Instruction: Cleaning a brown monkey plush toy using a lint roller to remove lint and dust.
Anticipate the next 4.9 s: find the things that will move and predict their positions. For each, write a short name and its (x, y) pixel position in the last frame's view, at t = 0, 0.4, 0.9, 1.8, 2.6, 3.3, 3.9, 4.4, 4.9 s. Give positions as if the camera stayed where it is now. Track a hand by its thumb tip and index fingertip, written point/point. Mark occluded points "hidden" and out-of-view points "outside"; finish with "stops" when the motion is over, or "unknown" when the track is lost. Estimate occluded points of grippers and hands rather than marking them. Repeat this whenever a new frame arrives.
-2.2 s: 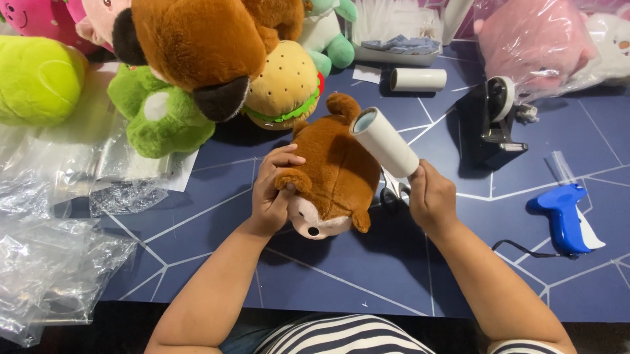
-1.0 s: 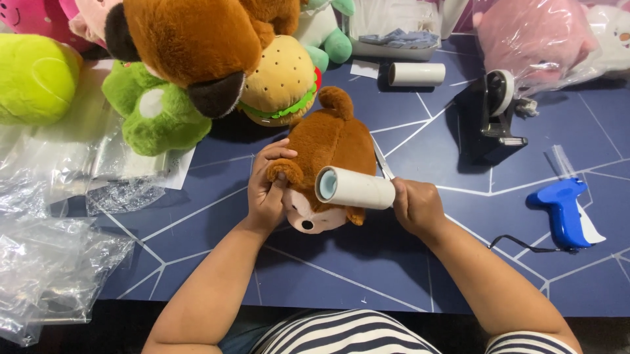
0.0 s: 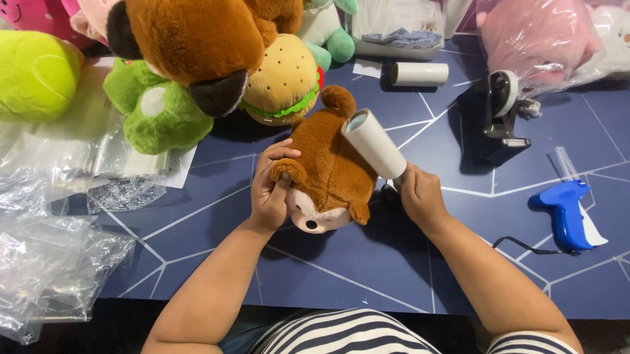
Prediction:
brown monkey plush toy: (328, 167) (327, 166) (326, 163) (326, 165) (328, 166) (319, 159) (313, 159) (309, 160) (307, 157)
white lint roller with light blue handle: (376, 146) (375, 163) (353, 197) (383, 150) (387, 136) (392, 129) (352, 190) (371, 151) (380, 135)
left hand: (284, 171)/(299, 172) (281, 168)/(297, 169) (276, 165)/(294, 163) (282, 167)/(298, 169) (283, 169)/(299, 173) (265, 156)/(284, 157) (242, 152)/(261, 148) (242, 162)/(245, 146) (244, 160)/(254, 143)
right hand: (409, 165)/(401, 187) (413, 173)/(401, 194) (393, 188)/(394, 211) (421, 167)/(408, 186) (423, 158)/(413, 180) (422, 161)/(407, 181) (394, 194)/(386, 209) (406, 172)/(393, 192) (407, 166)/(390, 187)

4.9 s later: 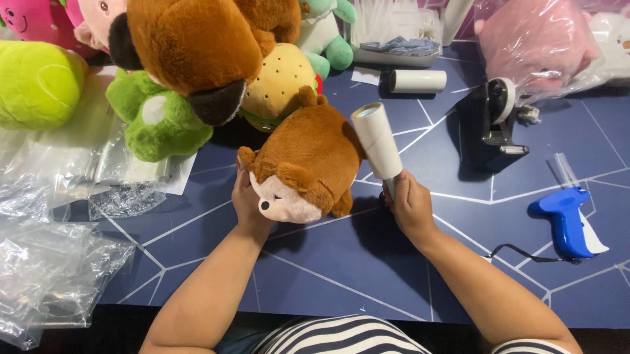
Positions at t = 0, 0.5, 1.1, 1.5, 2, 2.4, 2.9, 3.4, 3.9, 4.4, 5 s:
brown monkey plush toy: (306, 163) (303, 160) (315, 172) (321, 177) (321, 176) (330, 162) (323, 165) (308, 168) (326, 177) (329, 175) (335, 180)
white lint roller with light blue handle: (378, 142) (349, 195) (351, 184) (370, 155) (382, 152) (389, 134) (375, 145) (369, 152) (387, 152) (357, 202) (358, 199)
left hand: (243, 167)/(254, 149) (230, 166)/(240, 151) (267, 177)/(285, 180) (284, 191)/(296, 191) (288, 193)/(298, 189) (297, 168)/(261, 152) (275, 160)/(281, 135) (276, 173)/(268, 136) (307, 204)/(297, 157) (305, 205)/(292, 152) (299, 212)/(298, 158)
right hand: (405, 172)/(389, 193) (390, 200)/(383, 215) (390, 193)/(390, 206) (408, 174)/(402, 189) (415, 177)/(398, 194) (412, 166)/(396, 188) (405, 170)/(392, 191) (401, 177)/(391, 196) (423, 177)/(412, 187) (400, 206)/(395, 206) (408, 207)/(406, 204)

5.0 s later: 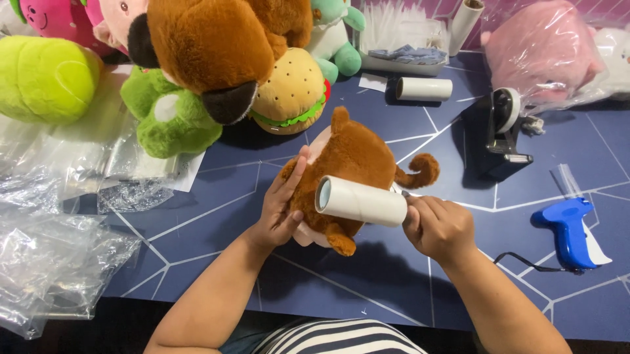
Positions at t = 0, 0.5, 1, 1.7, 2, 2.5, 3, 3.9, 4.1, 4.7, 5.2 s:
white lint roller with light blue handle: (362, 202) (373, 175) (347, 226) (346, 215) (383, 165) (374, 181) (369, 165) (368, 153) (368, 158) (372, 156) (379, 169)
left hand: (304, 211)/(305, 158) (293, 200)/(306, 160) (269, 213)/(304, 157) (264, 207)/(295, 150) (265, 196)/(294, 147) (270, 174)/(276, 137) (294, 166)/(289, 138) (283, 165)/(301, 148) (305, 191)/(307, 151) (296, 178)/(306, 175) (276, 174)/(294, 176)
right hand: (411, 211)/(409, 208) (421, 201)/(424, 201) (398, 230)/(401, 223) (391, 221)/(390, 217) (424, 190)/(419, 192) (417, 201)/(409, 206) (409, 188)/(402, 199) (415, 184)/(408, 188) (413, 185)/(407, 191) (414, 183)/(409, 191) (422, 190)/(411, 197)

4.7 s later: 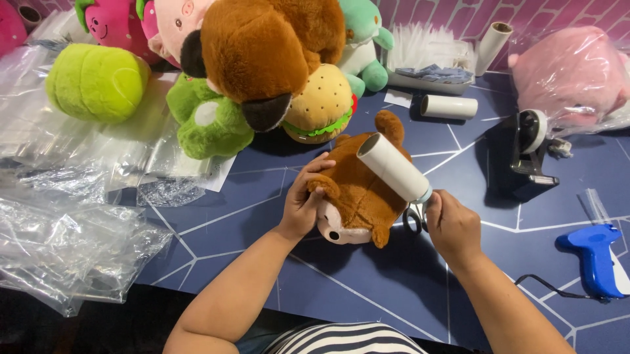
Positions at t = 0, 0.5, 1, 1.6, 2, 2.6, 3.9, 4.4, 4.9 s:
white lint roller with light blue handle: (395, 168) (401, 181) (380, 202) (400, 173) (377, 216) (382, 195) (407, 170) (385, 202) (395, 184)
left hand: (322, 184)/(331, 181) (303, 179)/(320, 182) (302, 176)/(318, 179) (302, 176)/(319, 178) (298, 175)/(316, 177) (297, 175)/(315, 178) (318, 195)/(328, 195) (308, 186)/(320, 190) (296, 177)/(312, 179)
right hand: (436, 197)/(430, 204) (443, 204)/(432, 211) (419, 214)/(418, 226) (435, 197)/(429, 215) (416, 216)/(412, 229) (421, 210)/(418, 226) (443, 193)/(435, 207) (424, 214)/(421, 232) (430, 207)/(426, 224)

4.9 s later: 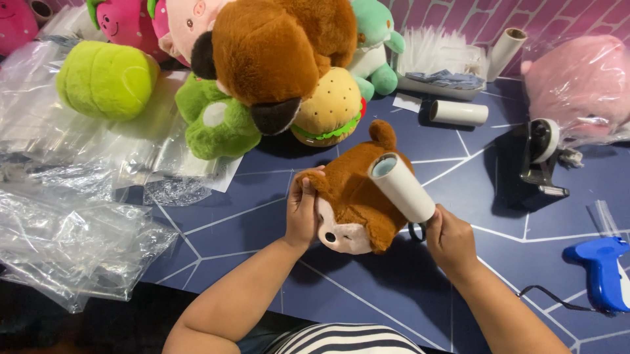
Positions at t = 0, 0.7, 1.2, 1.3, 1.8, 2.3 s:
brown monkey plush toy: (359, 196) (363, 188) (360, 191) (360, 191) (371, 208) (374, 209)
white lint roller with light blue handle: (403, 188) (462, 109) (425, 140) (420, 145) (415, 163) (407, 168)
left hand: (303, 179)/(319, 181) (337, 213)/(338, 159) (277, 165)/(246, 119) (255, 153)/(217, 122) (332, 244)/(325, 184) (345, 238)/(332, 189)
right hand: (437, 212)/(433, 230) (456, 162)/(452, 158) (448, 182)/(452, 174) (446, 184)/(448, 176) (449, 194)/(458, 188) (448, 205)/(452, 189)

